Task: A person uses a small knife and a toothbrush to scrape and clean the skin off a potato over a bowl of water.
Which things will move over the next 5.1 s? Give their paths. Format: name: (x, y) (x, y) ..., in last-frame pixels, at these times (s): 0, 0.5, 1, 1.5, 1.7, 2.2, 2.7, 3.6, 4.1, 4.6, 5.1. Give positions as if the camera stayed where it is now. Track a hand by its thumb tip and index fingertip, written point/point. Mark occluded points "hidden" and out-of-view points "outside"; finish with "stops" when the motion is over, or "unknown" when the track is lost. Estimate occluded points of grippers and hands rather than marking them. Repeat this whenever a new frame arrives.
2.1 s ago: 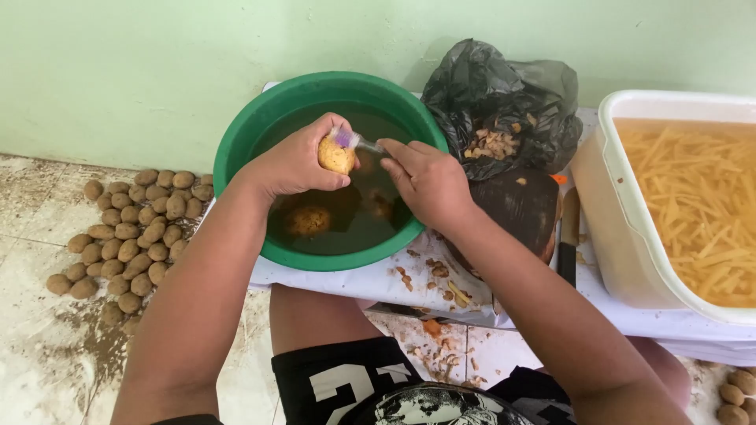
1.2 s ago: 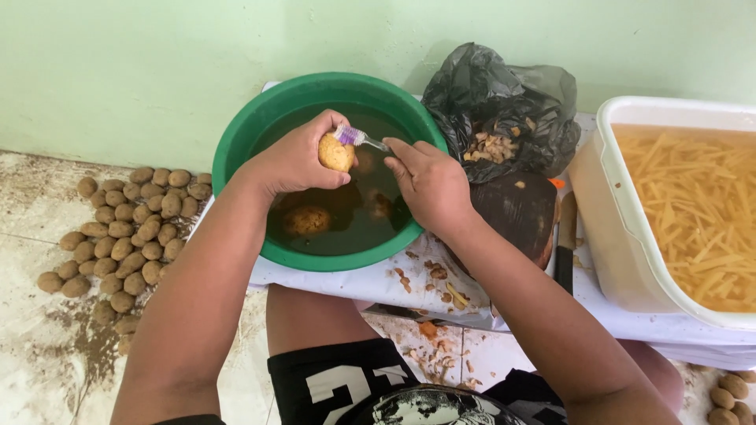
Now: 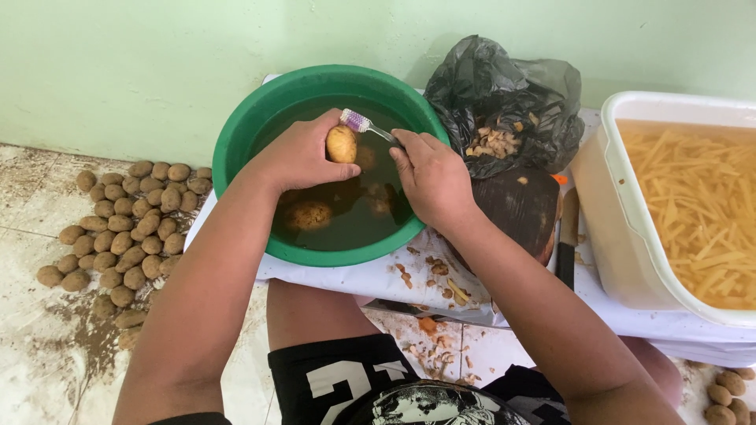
toothbrush with purple and white bristles: (387, 137) (394, 132) (394, 133) (384, 140) (376, 153) (379, 142) (384, 139) (370, 133) (368, 135) (375, 135) (376, 131)
scrubbed yellow potato: (341, 145) (340, 143) (340, 173) (339, 139) (340, 139) (340, 142) (342, 142) (331, 116) (330, 127) stops
left hand: (358, 178)/(350, 135) (344, 171)/(352, 128) (341, 199)/(343, 162) (359, 168)/(340, 124) (359, 171)/(342, 126) (358, 169)/(347, 126) (351, 174)/(350, 131) (355, 149)/(333, 104) (354, 154)/(334, 112) (354, 165)/(334, 121) (350, 164)/(325, 122)
right hand: (396, 150)/(395, 136) (401, 146)/(402, 132) (400, 146)/(401, 134) (389, 156)/(392, 141) (385, 162)/(382, 149) (389, 156)/(387, 139) (393, 153)/(393, 135) (392, 158)/(378, 127) (392, 158)/(373, 129) (395, 164)/(382, 130) (397, 162)/(388, 126)

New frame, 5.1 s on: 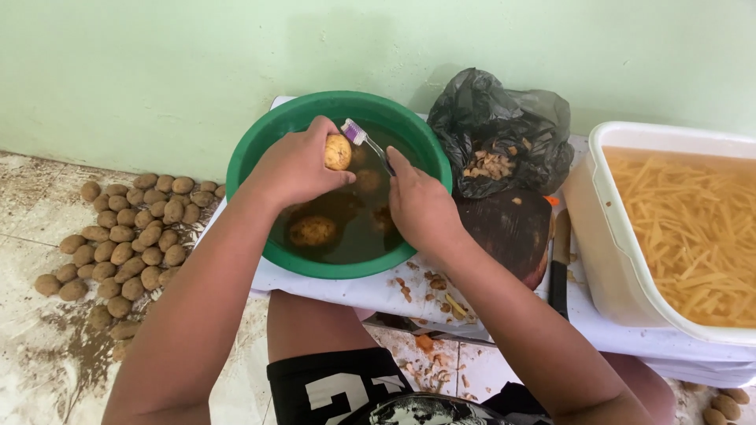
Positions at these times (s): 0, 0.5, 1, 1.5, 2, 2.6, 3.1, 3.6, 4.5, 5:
toothbrush with purple and white bristles: (380, 153) (359, 184) (374, 171) (360, 184) (367, 178) (372, 172) (360, 183) (367, 174) (372, 173) (375, 171)
scrubbed yellow potato: (335, 152) (322, 159) (331, 174) (330, 173) (330, 175) (330, 174) (327, 170) (329, 176) (330, 177) (335, 185)
left hand: (356, 183)/(334, 144) (344, 188)/(322, 144) (351, 200)/(336, 159) (350, 203)/(341, 158) (352, 204)/(338, 156) (353, 204)/(340, 160) (349, 199)/(338, 156) (349, 204)/(339, 161) (352, 202)/(337, 160) (349, 209)/(344, 173)
right hand: (400, 182)/(392, 149) (372, 196)/(366, 178) (384, 187)/(382, 170) (374, 197)/(368, 180) (379, 192)/(376, 175) (384, 190)/(381, 171) (375, 197)/(369, 180) (379, 192)/(379, 172) (382, 190)/(381, 172) (385, 189)/(386, 170)

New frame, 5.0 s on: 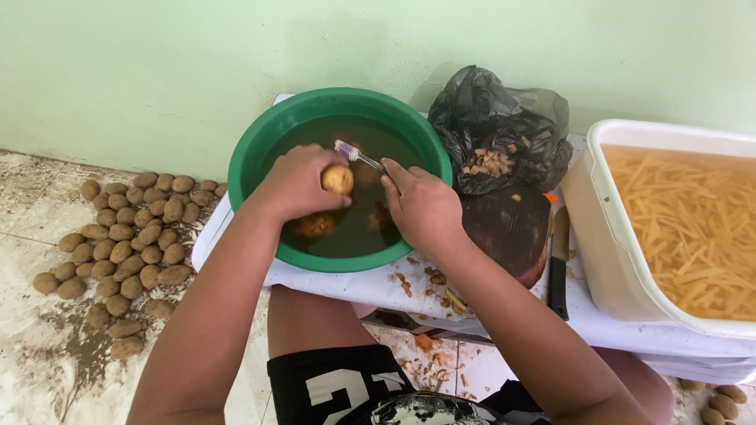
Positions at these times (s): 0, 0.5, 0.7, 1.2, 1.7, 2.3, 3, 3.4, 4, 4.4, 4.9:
toothbrush with purple and white bristles: (377, 165) (378, 161) (375, 165) (364, 177) (375, 163) (373, 166) (375, 166) (371, 167) (373, 163) (385, 152) (394, 169)
scrubbed yellow potato: (337, 179) (331, 157) (327, 156) (336, 165) (337, 171) (338, 172) (339, 170) (339, 169) (336, 164) (348, 151) (346, 166)
left hand: (350, 203)/(346, 168) (325, 152)/(329, 131) (339, 180)/(336, 134) (346, 196)/(346, 148) (350, 200)/(340, 153) (352, 199)/(339, 153) (345, 194)/(343, 146) (344, 192)/(339, 137) (334, 179)/(349, 140) (371, 178)/(358, 132) (365, 188)/(357, 155)
right hand: (387, 183)/(387, 165) (392, 179)/(390, 160) (388, 181)/(384, 162) (379, 189)/(373, 172) (387, 179)/(386, 161) (386, 183)/(384, 167) (386, 185)/(385, 167) (384, 184)/(381, 165) (388, 178)/(386, 161) (397, 170)/(395, 154) (403, 186)/(406, 170)

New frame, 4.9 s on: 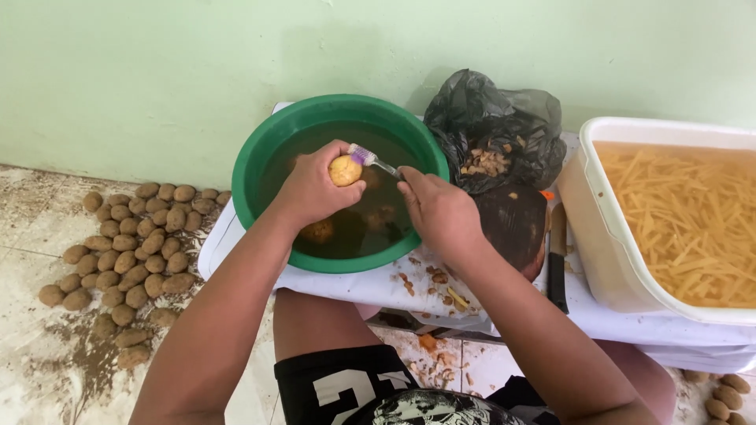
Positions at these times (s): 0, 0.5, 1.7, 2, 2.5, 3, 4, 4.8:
toothbrush with purple and white bristles: (392, 171) (373, 198) (389, 180) (379, 197) (379, 186) (394, 166) (364, 192) (532, 143)
scrubbed yellow potato: (345, 170) (346, 173) (347, 173) (346, 174) (352, 170) (353, 176) (359, 187) (486, 180)
left hand: (364, 190)/(355, 159) (365, 199)/(359, 167) (363, 195)/(362, 157) (365, 205)/(361, 163) (367, 198)/(362, 169) (370, 200)/(361, 178) (366, 216)/(365, 186) (355, 185)/(362, 172)
right hand: (401, 187)/(403, 172) (384, 211)/(384, 195) (398, 195)/(399, 180) (391, 209)/(391, 194) (392, 202)/(390, 184) (399, 186)/(401, 165) (364, 204)/(369, 171) (501, 176)/(508, 165)

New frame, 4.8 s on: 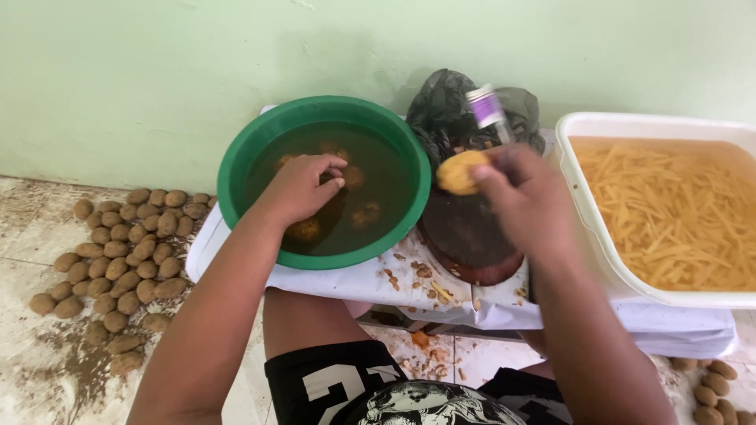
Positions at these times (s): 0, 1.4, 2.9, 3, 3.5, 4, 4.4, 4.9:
toothbrush with purple and white bristles: (504, 136) (559, 169) (442, 217) (444, 216) (451, 203) (432, 199) (416, 193) (419, 194)
dark-speckled brown potato: (365, 215) (365, 215) (364, 211) (362, 208) (361, 200) (355, 196) (356, 193) (349, 182)
left hand: (339, 182)/(346, 170) (358, 222)/(366, 194) (352, 231)/(373, 203) (351, 231)/(374, 201) (357, 218)/(366, 187) (361, 221)/(354, 188) (365, 214)/(360, 187) (354, 203)/(356, 178)
right hand: (476, 168)/(484, 158) (570, 202)/(567, 190) (464, 235)/(460, 219) (465, 234)/(461, 218) (473, 225)/(467, 211) (458, 222)/(455, 208) (438, 206)/(440, 210) (437, 213)/(438, 212)

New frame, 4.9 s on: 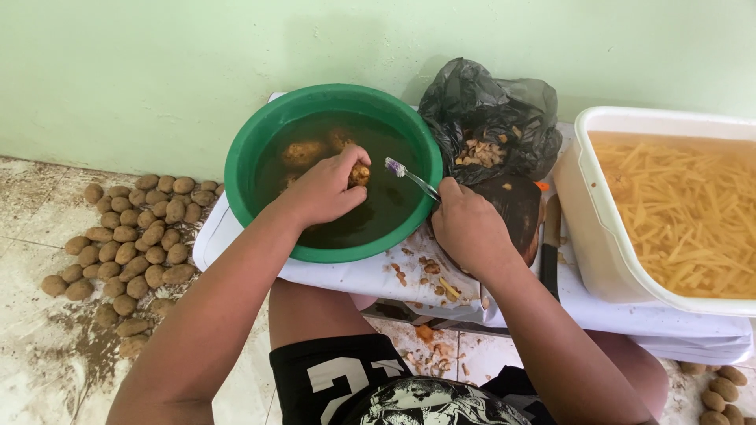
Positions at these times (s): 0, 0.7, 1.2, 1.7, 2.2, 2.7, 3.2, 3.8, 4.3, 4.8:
toothbrush with purple and white bristles: (429, 189) (427, 187) (421, 173) (409, 179) (380, 192) (390, 179) (381, 181) (375, 192) (387, 176) (384, 183)
left hand: (362, 196)/(365, 171) (360, 205)/(354, 166) (359, 207)/(362, 183) (365, 197)/(351, 161) stops
right hand: (447, 209)/(448, 208) (448, 206)/(449, 209) (442, 187)/(440, 190) (427, 201)/(420, 182) (409, 217)/(393, 195) (418, 210)/(401, 182) (405, 207)/(392, 186) (402, 213)/(388, 194) (412, 203)/(402, 183) (406, 206)/(394, 187)

